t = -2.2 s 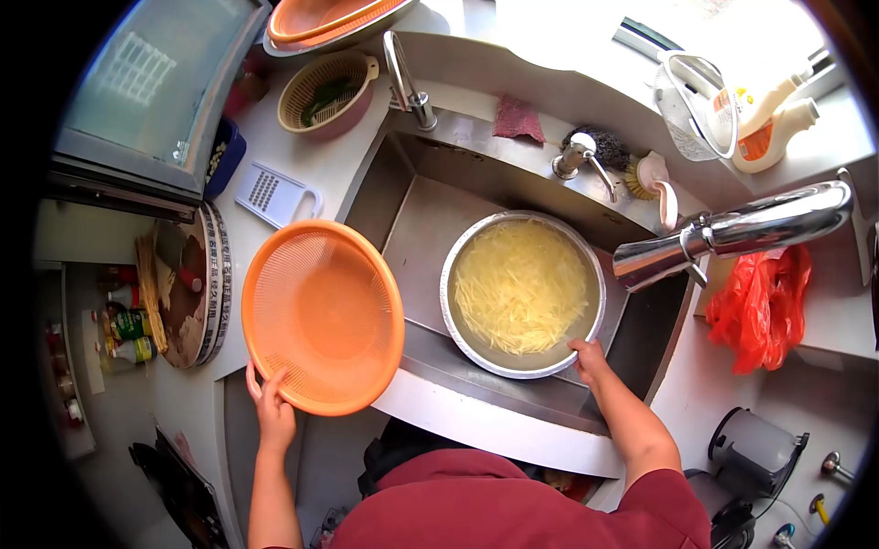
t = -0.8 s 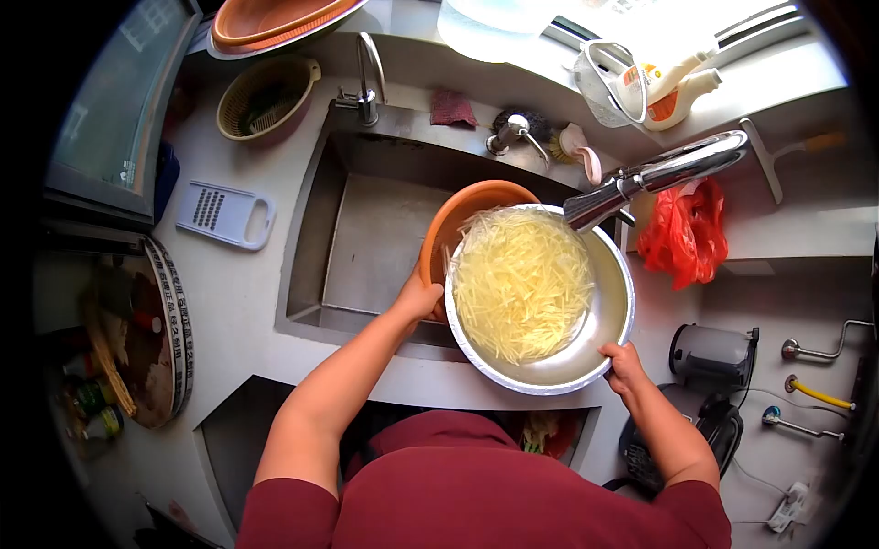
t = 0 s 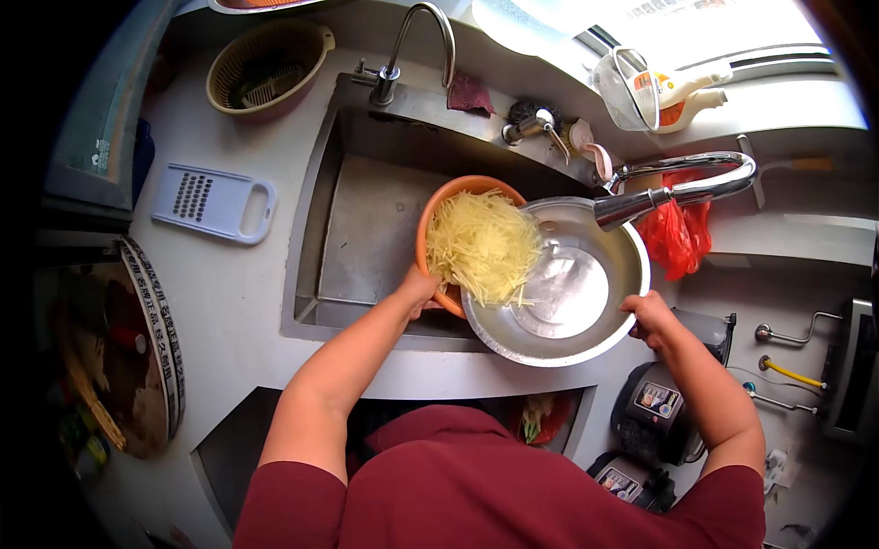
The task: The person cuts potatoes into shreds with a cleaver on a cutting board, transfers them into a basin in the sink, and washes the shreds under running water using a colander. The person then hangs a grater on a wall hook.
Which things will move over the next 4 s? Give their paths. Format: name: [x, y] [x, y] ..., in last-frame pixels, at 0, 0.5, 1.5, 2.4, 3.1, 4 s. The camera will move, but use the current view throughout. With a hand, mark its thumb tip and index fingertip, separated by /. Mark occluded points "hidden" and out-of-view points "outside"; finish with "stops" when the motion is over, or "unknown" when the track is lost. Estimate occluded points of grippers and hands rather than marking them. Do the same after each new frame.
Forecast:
orange plastic colander: [474, 244] [488, 258] [529, 267] [396, 225] [419, 245] [523, 205]
stainless steel basin: [556, 281] [593, 283] [649, 284] [598, 303] [503, 257] [527, 264]
pile of shredded potato: [482, 247] [489, 252] [524, 261] [396, 221] [428, 243] [553, 267]
left hand: [442, 278]/[440, 263] [447, 281]/[448, 261] [490, 289]/[490, 266] [351, 297]/[341, 269] [384, 321]/[370, 291] [496, 250]/[498, 206]
right hand: [622, 304]/[619, 304] [659, 296]/[658, 278] [688, 316]/[712, 275] [630, 349]/[627, 342] [542, 277]/[541, 276] [619, 222]/[643, 207]

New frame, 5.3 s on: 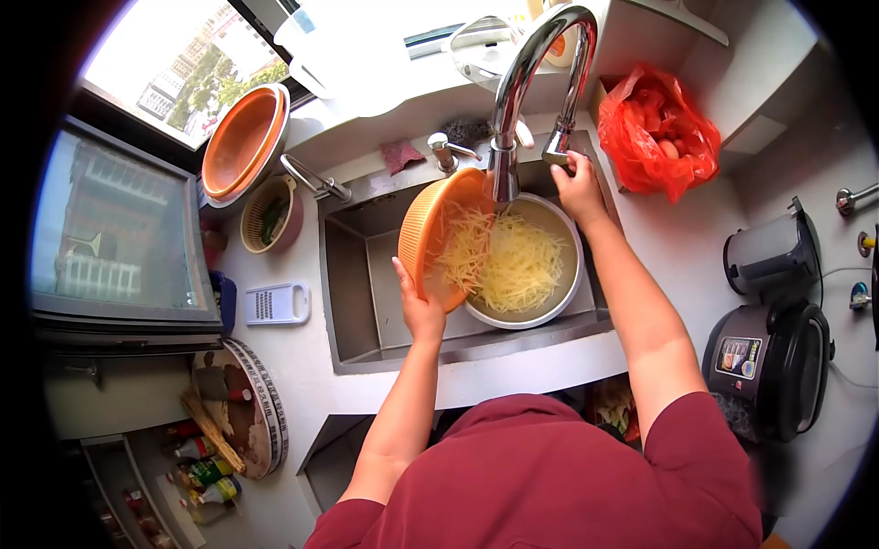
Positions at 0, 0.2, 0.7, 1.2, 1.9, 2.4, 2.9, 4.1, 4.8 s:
orange plastic colander: [442, 240] [445, 240] [460, 232] [516, 263] [532, 263] [530, 269] [532, 273] [407, 267] [382, 293]
chrome gooseneck faucet: [529, 82] [528, 86] [525, 86] [521, 97] [521, 97] [521, 97] [521, 97] [520, 91] [524, 103]
left hand: [426, 292]/[392, 259] [429, 292]/[396, 258] [438, 279]/[420, 243] [477, 293]/[497, 271] [431, 269]/[464, 276] [436, 260]/[480, 264] [445, 262]/[478, 269] [333, 282]/[348, 276] [367, 382]/[366, 387]
right hand: [554, 165]/[566, 153] [486, 187]/[498, 152] [493, 152]/[499, 129] [579, 249]/[564, 251] [585, 243]/[571, 243] [589, 242]/[575, 248] [593, 245]/[580, 251] [586, 179]/[587, 165] [548, 232]/[548, 238]

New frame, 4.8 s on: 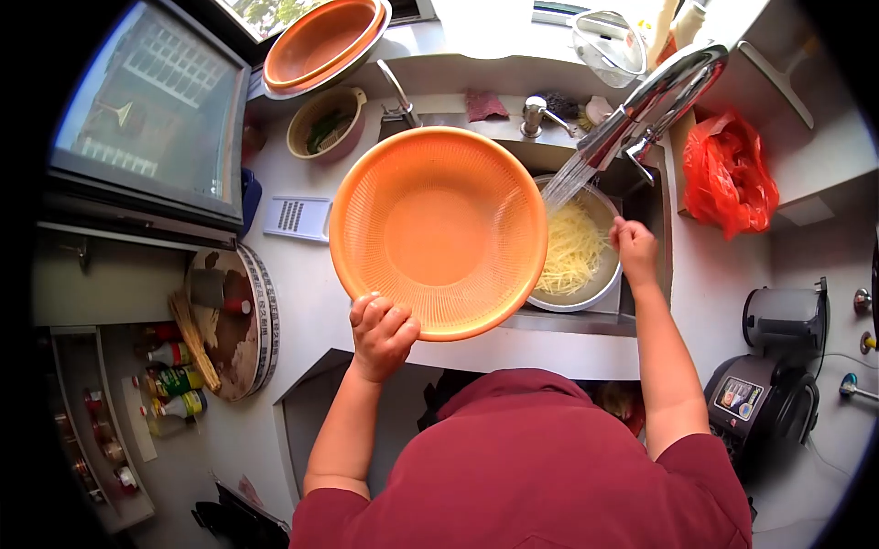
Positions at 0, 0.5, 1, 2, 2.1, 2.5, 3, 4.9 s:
orange plastic colander: [438, 233] [427, 250] [340, 304] [312, 235] stops
white flat grater: [298, 218] [298, 218] [298, 218] [443, 201] [449, 220] [468, 204] [463, 283] hidden
left hand: [412, 322]/[410, 327] [400, 336]/[396, 337] [347, 374]/[343, 378] [317, 296]/[310, 279] [327, 284]/[317, 257] [379, 233]/[429, 237] [369, 253]/[420, 241] unknown
right hand: [616, 226]/[612, 231] [591, 276]/[596, 273] [493, 266]/[492, 261] [483, 226]/[487, 242] [485, 247]/[498, 258] [502, 334]/[549, 316] [506, 346]/[540, 329] unknown

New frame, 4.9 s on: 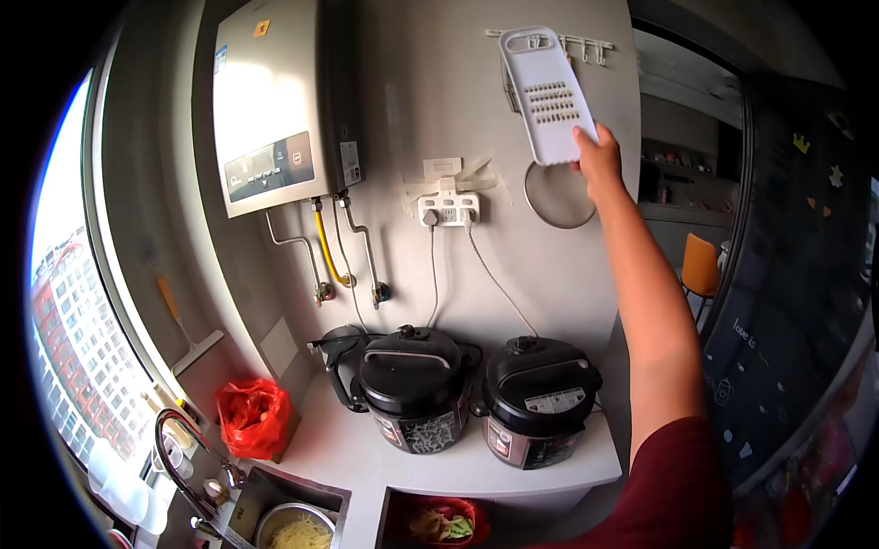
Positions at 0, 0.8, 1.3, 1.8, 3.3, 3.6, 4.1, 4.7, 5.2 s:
stainless steel basin: [297, 530] [297, 530] [297, 530] [297, 530] [297, 530] outside outside stops
pile of shredded potato: [299, 535] [299, 535] [299, 535] [299, 535] [299, 535] [299, 535] [299, 535] outside outside

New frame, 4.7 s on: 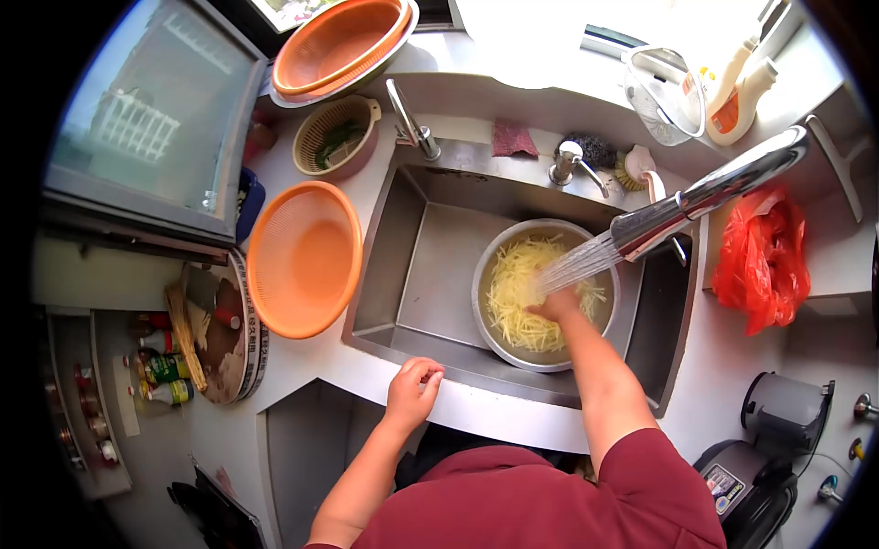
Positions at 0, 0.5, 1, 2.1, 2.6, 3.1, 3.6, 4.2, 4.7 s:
chrome gooseneck faucet: [707, 189] [707, 189] [707, 189] [707, 189] [709, 163] [727, 193] [727, 193] [727, 193] hidden
left hand: [439, 375]/[440, 370] [450, 355]/[450, 350] [457, 347]/[459, 343] [479, 437]/[481, 396] [441, 376]/[450, 342] [416, 350]/[437, 344] [433, 287]/[466, 275] outside outside
right hand: [533, 313]/[537, 279] [547, 311]/[537, 282] [550, 279]/[541, 280] [609, 314]/[591, 315] [654, 262]/[653, 251] [599, 333]/[601, 336] [485, 465]/[505, 418] outside outside

